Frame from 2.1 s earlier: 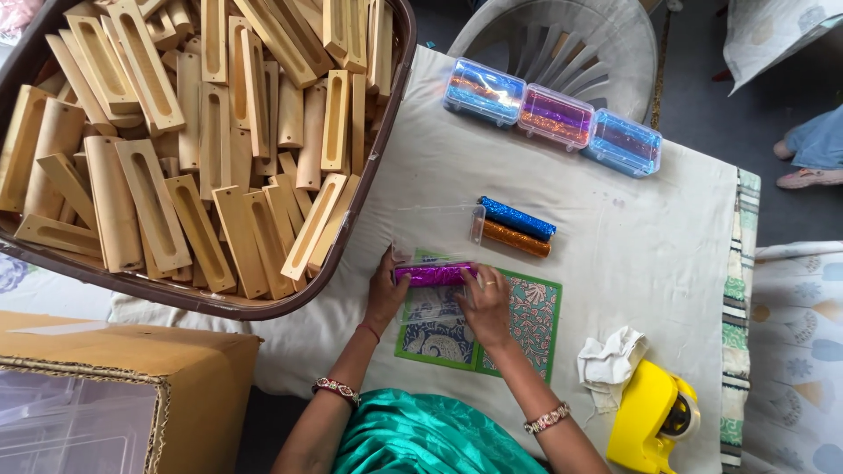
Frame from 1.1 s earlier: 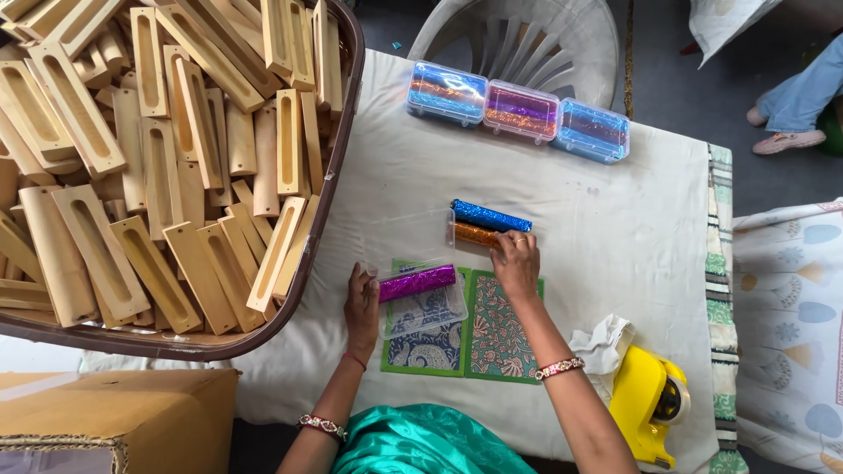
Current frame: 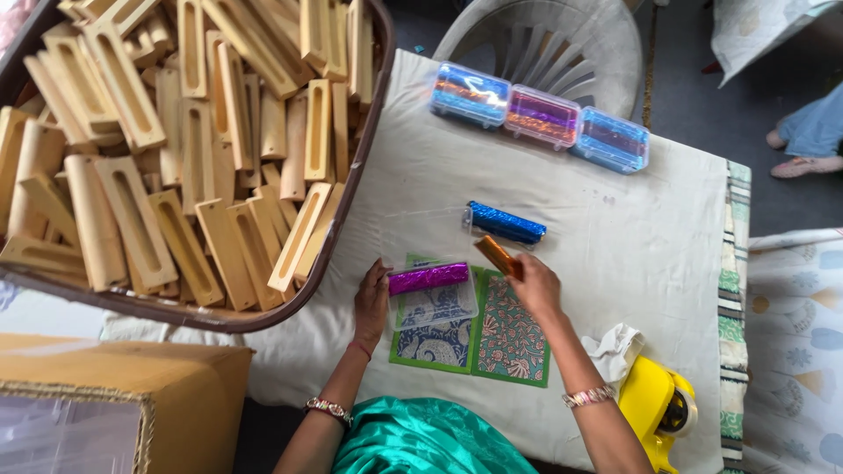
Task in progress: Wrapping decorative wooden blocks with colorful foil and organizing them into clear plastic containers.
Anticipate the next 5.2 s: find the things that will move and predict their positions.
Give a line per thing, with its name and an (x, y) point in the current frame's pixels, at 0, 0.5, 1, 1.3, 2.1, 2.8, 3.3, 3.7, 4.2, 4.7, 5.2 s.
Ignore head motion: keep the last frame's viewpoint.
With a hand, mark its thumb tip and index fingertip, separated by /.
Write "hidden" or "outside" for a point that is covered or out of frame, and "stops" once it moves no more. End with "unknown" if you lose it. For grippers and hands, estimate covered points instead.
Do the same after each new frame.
orange foil-wrapped block: (499, 257) (425, 301) (422, 295) stops
blue foil-wrapped block: (507, 222) (507, 222) (507, 222) (507, 222) (507, 222) (502, 218) (503, 218) (501, 236) (444, 305) (428, 308) (438, 303)
left hand: (385, 277)/(381, 259) (397, 290)/(379, 257) (411, 302)/(377, 257) (408, 297)/(377, 258) (406, 303)/(377, 258) (405, 301)/(376, 255) (404, 301)/(375, 256) (403, 302)/(375, 257) (402, 300)/(375, 258) (412, 308)/(373, 260) (416, 313)/(373, 261)
right hand: (505, 278)/(512, 262) (437, 302)/(431, 294) (436, 306)/(427, 286) (461, 306)/(468, 286) (499, 253)/(504, 235) (503, 235)/(495, 209) (506, 226)/(502, 207) (506, 253)/(513, 233) (459, 309)/(450, 297) (446, 319)/(424, 295) (478, 303)/(482, 298)

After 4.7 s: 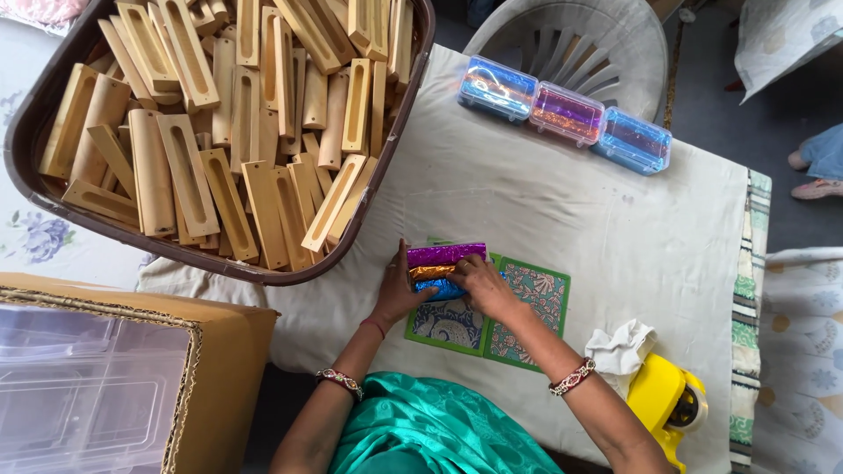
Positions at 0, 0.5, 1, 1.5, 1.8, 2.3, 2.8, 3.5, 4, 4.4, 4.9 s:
clear plastic container with hinged lid: (445, 271) (448, 270) (446, 272) (446, 276) (449, 272) (503, 268) stops
purple foil-wrapped block: (445, 254) (447, 254) (446, 257) (446, 258) (449, 255) (506, 252) stops
orange foil-wrapped block: (444, 271) (450, 270) (446, 272) (446, 275) (449, 271) (502, 269) stops
blue foil-wrapped block: (450, 287) (460, 284) (448, 289) (447, 292) (452, 290) (502, 285) (503, 286) (507, 285) stops
left hand: (434, 287)/(401, 237) (437, 291)/(400, 238) (430, 290)/(402, 236) (431, 292)/(403, 237) (432, 280)/(409, 240) (474, 251)/(471, 228) (474, 251)/(472, 231) (472, 257)/(470, 240) (459, 243)/(465, 249) (474, 272)/(466, 256) (485, 289)/(490, 265)
right hand: (467, 299)/(448, 274) (498, 287)/(502, 283) (482, 297)/(486, 293) (487, 289)/(495, 286) (490, 289)/(494, 287) (532, 294)/(534, 291) (539, 285)/(543, 279) (592, 225)/(573, 226) (559, 275)/(565, 263) (538, 296)/(544, 285) (538, 293)/(539, 286)

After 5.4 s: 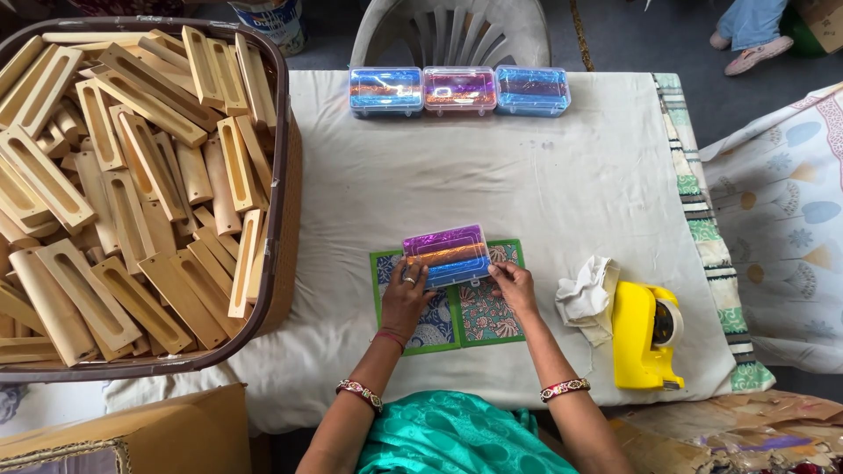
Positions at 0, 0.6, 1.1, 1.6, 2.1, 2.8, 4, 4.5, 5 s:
clear plastic container with hinged lid: (447, 257) (447, 254) (447, 255) (447, 256) (446, 259) (499, 234) (597, 117) (593, 129) (593, 129)
purple foil-wrapped block: (443, 241) (443, 238) (443, 239) (443, 240) (444, 243) (496, 218) (598, 105) (593, 116) (593, 116)
orange foil-wrapped block: (447, 255) (447, 252) (447, 254) (447, 255) (446, 258) (499, 231) (598, 115) (594, 126) (594, 126)
blue foil-wrapped block: (452, 271) (452, 268) (451, 269) (451, 271) (449, 274) (502, 246) (597, 128) (594, 139) (594, 139)
right hand: (490, 268)/(489, 264) (490, 265)/(489, 263) (488, 267)/(488, 264) (489, 270)/(488, 269) (485, 274)/(485, 265) (538, 241)/(536, 236) (626, 126)/(627, 128) (610, 157)/(613, 168) (496, 313)/(495, 291)

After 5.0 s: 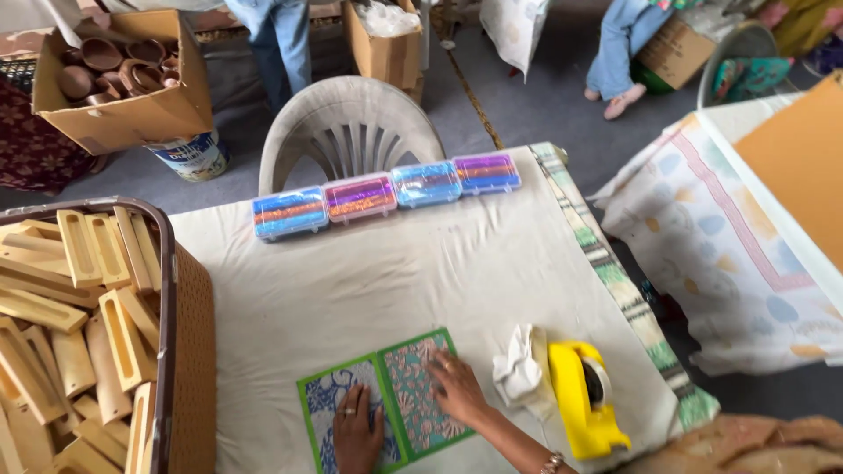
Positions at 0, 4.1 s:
left hand: (377, 408)/(365, 386) (397, 414)/(388, 397)
right hand: (438, 381)/(432, 358) (466, 291)/(471, 278)

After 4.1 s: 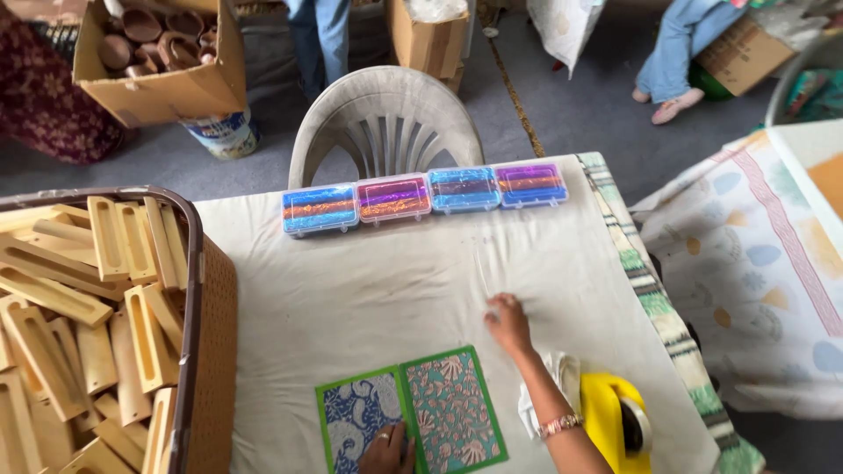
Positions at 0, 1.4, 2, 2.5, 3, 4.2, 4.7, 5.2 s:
white cloth rag: (548, 392) (548, 392) (542, 372) (520, 364) (524, 362) (516, 373) (396, 437) (350, 414)
slotted wooden block: hidden hidden outside (26, 366) (38, 358) (423, 391) (368, 437) (369, 446)
slotted wooden block: hidden hidden (4, 327) (4, 327) (10, 306) (449, 397) stops
left hand: (412, 439)/(403, 420) (372, 449)/(375, 439) outside (80, 330)/(57, 331) (65, 313)/(34, 314) (437, 400)/(418, 396) (359, 432)/(379, 433) (358, 433)/(379, 430)
right hand: (488, 313)/(493, 299) (559, 469)/(579, 450) (546, 380)/(548, 356) (514, 383)/(528, 362) (518, 385)/(533, 363) (513, 394)/(525, 371) (419, 462)/(408, 439) (354, 427)/(347, 404)

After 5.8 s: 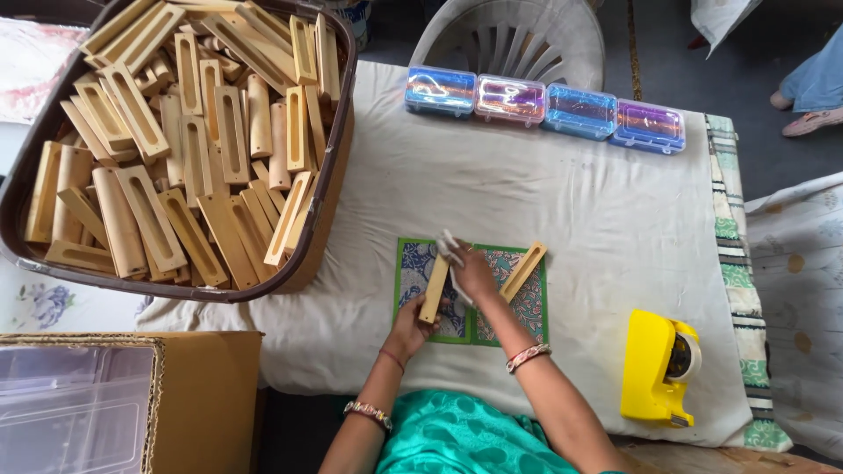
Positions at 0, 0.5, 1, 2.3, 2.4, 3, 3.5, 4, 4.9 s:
white cloth rag: (452, 257) (448, 258) (433, 278) (441, 263) (448, 248) (470, 258) (451, 275) (443, 300) (435, 285)
slotted wooden block: (435, 288) (442, 287) (442, 276) (442, 276) (443, 280) (453, 283) (450, 273) stops
left hand: (424, 296)/(437, 289) (441, 312)/(436, 287) (438, 299)/(442, 291) (425, 292)/(435, 310) (428, 292)/(440, 308) (443, 286)/(454, 298) (429, 279)/(441, 292) (428, 281)/(441, 294) (416, 274)/(439, 290)
right hand: (448, 266)/(443, 247) (455, 278)/(444, 258) (443, 297)/(432, 277) (450, 285)/(437, 262) (450, 262)/(444, 245) (459, 249)/(464, 244) (456, 291)/(448, 277) (446, 310)/(441, 294) (442, 299)/(435, 274)

